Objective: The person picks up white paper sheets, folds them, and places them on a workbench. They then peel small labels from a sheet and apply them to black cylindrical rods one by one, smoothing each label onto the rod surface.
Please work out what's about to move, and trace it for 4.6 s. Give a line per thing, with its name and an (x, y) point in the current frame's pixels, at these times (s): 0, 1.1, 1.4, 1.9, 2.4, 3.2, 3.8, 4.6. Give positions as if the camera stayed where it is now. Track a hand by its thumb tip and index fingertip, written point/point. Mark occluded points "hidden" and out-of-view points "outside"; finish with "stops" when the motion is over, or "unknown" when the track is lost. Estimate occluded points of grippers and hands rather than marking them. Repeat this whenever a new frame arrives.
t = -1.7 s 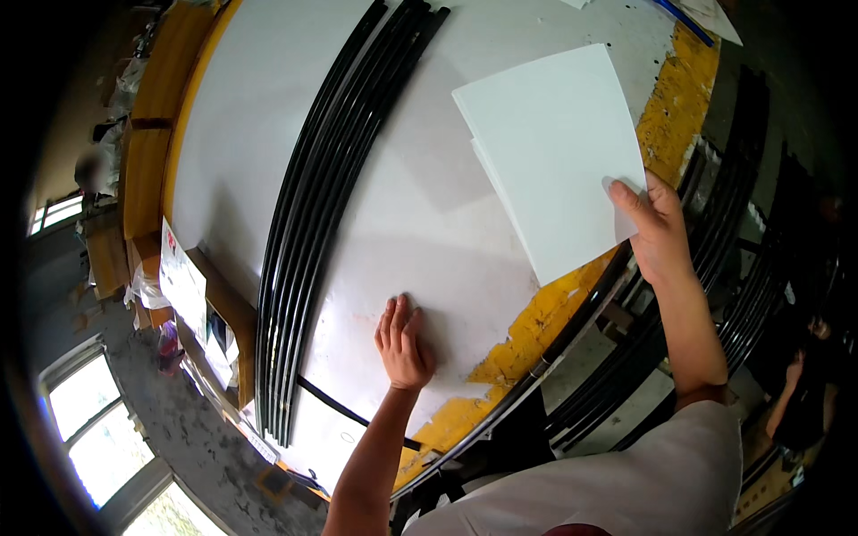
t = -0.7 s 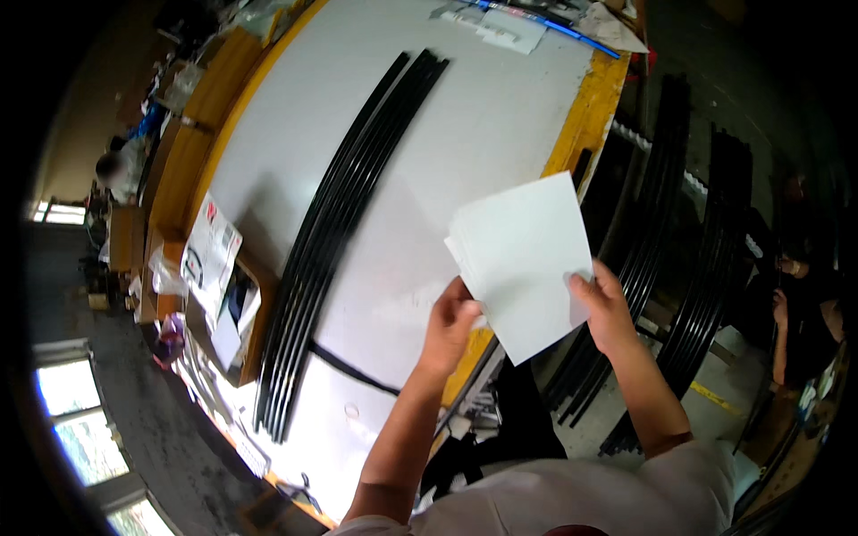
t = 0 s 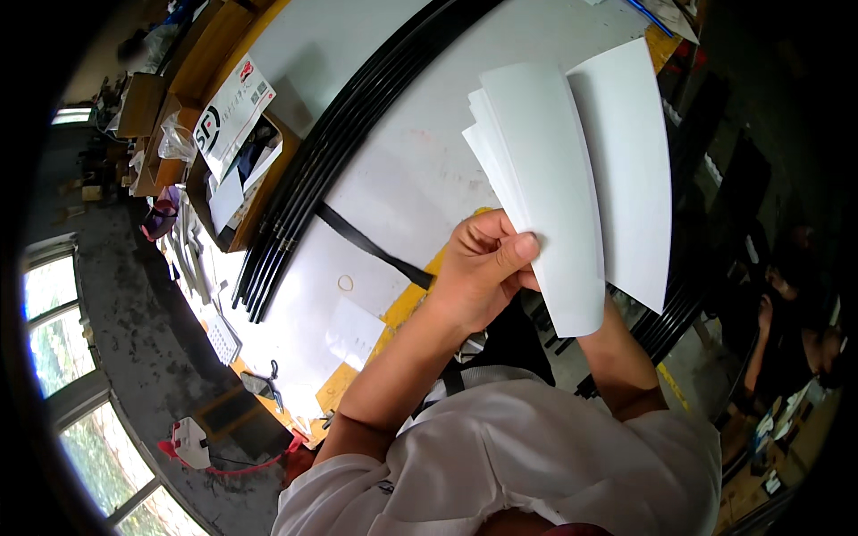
stack of white paper sheets: (576, 188) (566, 244) (448, 315) (462, 306) (530, 317) (443, 318) (471, 194) (482, 146)
left hand: (524, 229)/(544, 232) (344, 276)/(438, 262) (394, 326)/(440, 291) (416, 359)/(429, 331) (398, 371)/(456, 355) (326, 327)/(419, 299) (435, 203)/(434, 188) (455, 157)/(446, 157)
right hand: (560, 217)/(532, 211) (593, 293)/(591, 274) (502, 357)/(507, 343) (541, 320)/(561, 258) (512, 300)/(486, 280) (543, 315)/(529, 278) (527, 229)/(534, 209) (579, 3)/outside

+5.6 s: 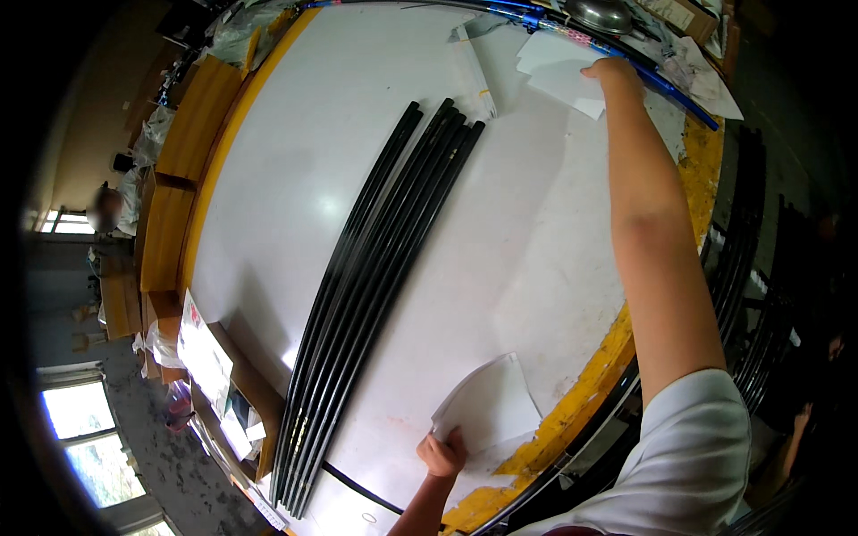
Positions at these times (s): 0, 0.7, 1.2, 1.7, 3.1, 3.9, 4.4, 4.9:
stack of white paper sheets: (488, 406) (489, 400) (489, 404) (487, 394) (507, 395) (485, 381) (497, 397) (500, 410)
thin batch of white sheets: (563, 74) (565, 91) (588, 219) (650, 362) (654, 361) (486, 401) hidden hidden
left hand: (457, 429)/(443, 429) (459, 423)/(446, 423) (459, 420)/(445, 422) (456, 415)/(434, 409) (467, 411)/(451, 409) (470, 417)/(444, 408) (464, 422)/(446, 415) (468, 432)/(447, 423)
right hand: (581, 72)/(611, 77) (581, 92)/(594, 97) (638, 236)/(642, 222) (628, 361)/(641, 343) (657, 357)/(649, 328) (502, 416)/(517, 381) (557, 122)/(581, 91) (555, 65)/(598, 46)

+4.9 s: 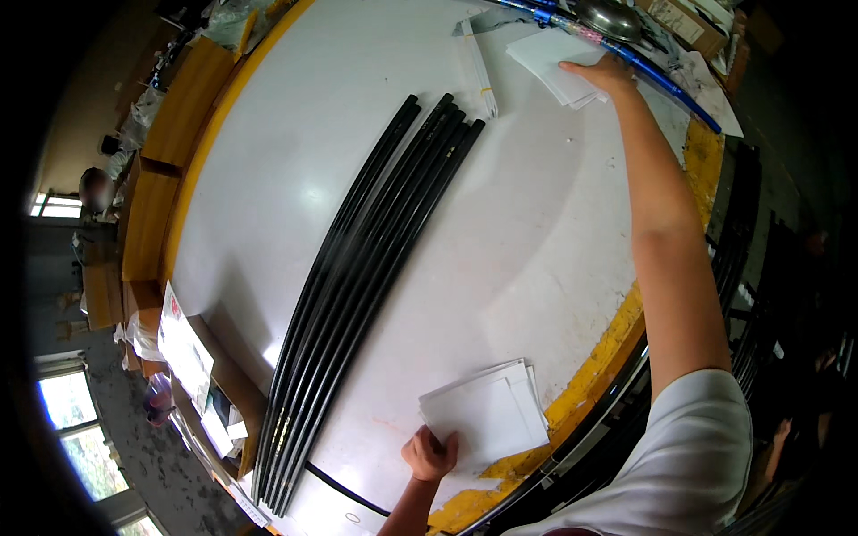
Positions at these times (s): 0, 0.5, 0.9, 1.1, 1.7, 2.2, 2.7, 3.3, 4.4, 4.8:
stack of white paper sheets: (485, 413) (486, 413) (485, 413) (486, 413) (488, 413) (488, 413) (495, 415) (468, 470) outside outside
loose pile of white sheets: (556, 64) (547, 74) (547, 79) (544, 81) (537, 104) (526, 110) (533, 131) (485, 335) (394, 522) (402, 482)
left hand: (452, 433)/(431, 424) (452, 435)/(430, 427) (451, 437)/(430, 431) (451, 437)/(432, 432) (452, 438)/(433, 431) (454, 434)/(434, 427) (451, 427)/(439, 418) (451, 410)/(435, 397) (423, 484)/(371, 470) (424, 460)/(399, 445)
right hand: (563, 66)/(608, 52) (567, 74)/(595, 52) (559, 75)/(591, 45) (559, 78)/(580, 43) (557, 62)/(589, 48) (522, 94)/(546, 70) (548, 115)/(553, 108) (554, 296)/(559, 258) (453, 447)/(440, 445) (463, 426)/(461, 403)

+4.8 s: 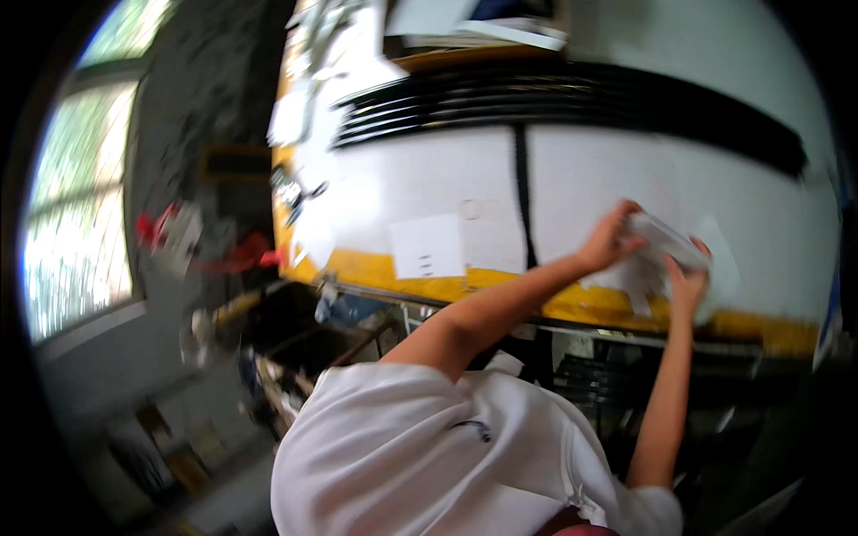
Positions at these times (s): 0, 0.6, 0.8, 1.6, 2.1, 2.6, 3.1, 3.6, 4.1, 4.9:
stack of white paper sheets: (719, 268) (719, 268) (719, 268) (719, 268) (719, 268) (719, 268) (719, 268) (719, 268) (719, 268) (680, 261)
loose pile of white sheets: (666, 241) (698, 277) (703, 321) (678, 446) (671, 480) (674, 512) (669, 519) (669, 517) (652, 381) (679, 256)
left hand: (639, 244)/(634, 215) (681, 295)/(685, 274) (686, 367)/(706, 328) (636, 456)/(647, 461) (619, 493)/(645, 493) (616, 518)/(653, 512) (620, 513)/(653, 502) outside (628, 400)/(651, 356) (660, 247)/(660, 230)
right hand: (666, 256)/(681, 243) (711, 290)/(710, 263) (722, 326)/(718, 288) (643, 429)/(654, 396) (637, 445)/(649, 419) (672, 467)/(677, 455) (674, 477)/(669, 483) (655, 494)/(666, 479) (667, 406)/(682, 381) (707, 280)/(708, 295)

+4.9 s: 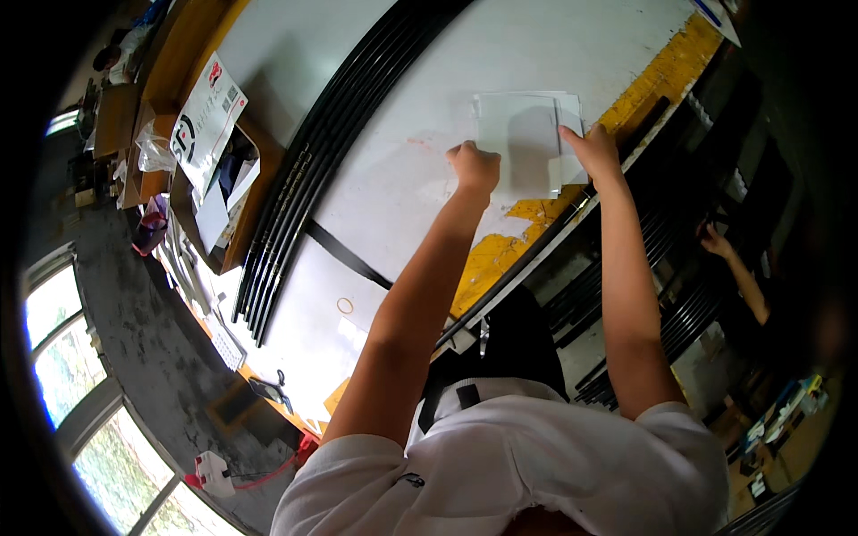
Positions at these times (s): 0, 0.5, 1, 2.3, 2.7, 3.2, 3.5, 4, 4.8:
stack of white paper sheets: (539, 139) (522, 138) (545, 161) (414, 353) (361, 451) (383, 391) (400, 372) (403, 343) (296, 273)
glossy white notched sheet: (210, 214) (210, 214) (210, 214) (210, 214) (210, 214) (210, 214) (213, 214) (213, 201) (304, 372)
left hand: (492, 159)/(479, 149) (509, 156)/(477, 148) (507, 188)/(486, 169) (392, 286)/(379, 266) (329, 407)/(335, 316) (289, 299)/(284, 282) (217, 232)/(211, 215) (211, 227)/(212, 220) (282, 347)/(271, 347)
right hand: (558, 128)/(583, 133) (539, 149)/(577, 135) (571, 164)/(576, 140) (464, 326)/(467, 267) (456, 375)/(446, 313) (462, 365)/(460, 320) (482, 358)/(485, 315) (487, 342)/(493, 305) (409, 310)/(420, 281)

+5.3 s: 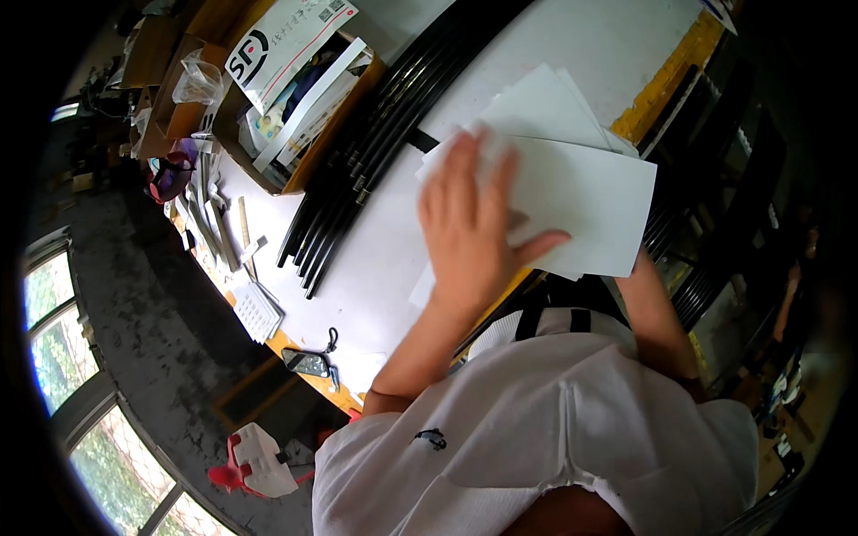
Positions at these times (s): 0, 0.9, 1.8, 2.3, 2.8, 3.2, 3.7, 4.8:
stack of white paper sheets: (552, 110) (605, 197) (571, 277) (562, 283) (550, 294) (543, 287) (537, 284) (649, 40)
glossy white notched sheet: (570, 204) (566, 254) (564, 270) (554, 277) (541, 286) (534, 278) (530, 287) hidden
left hand: (555, 226)/(510, 152) (521, 271)/(497, 217) (547, 280)/(521, 226) (531, 292)/(494, 232) (518, 303)/(482, 238) (515, 306)/(482, 241) (509, 295)/(484, 249) (547, 90)/(541, 76)
right hand: (577, 176)/(558, 168) (689, 254)/(597, 203) (595, 201)/(575, 190) (566, 224)/(545, 195) (586, 289)/(562, 203) (552, 230)/(544, 196) (567, 223)/(565, 173) (663, 52)/(662, 50)

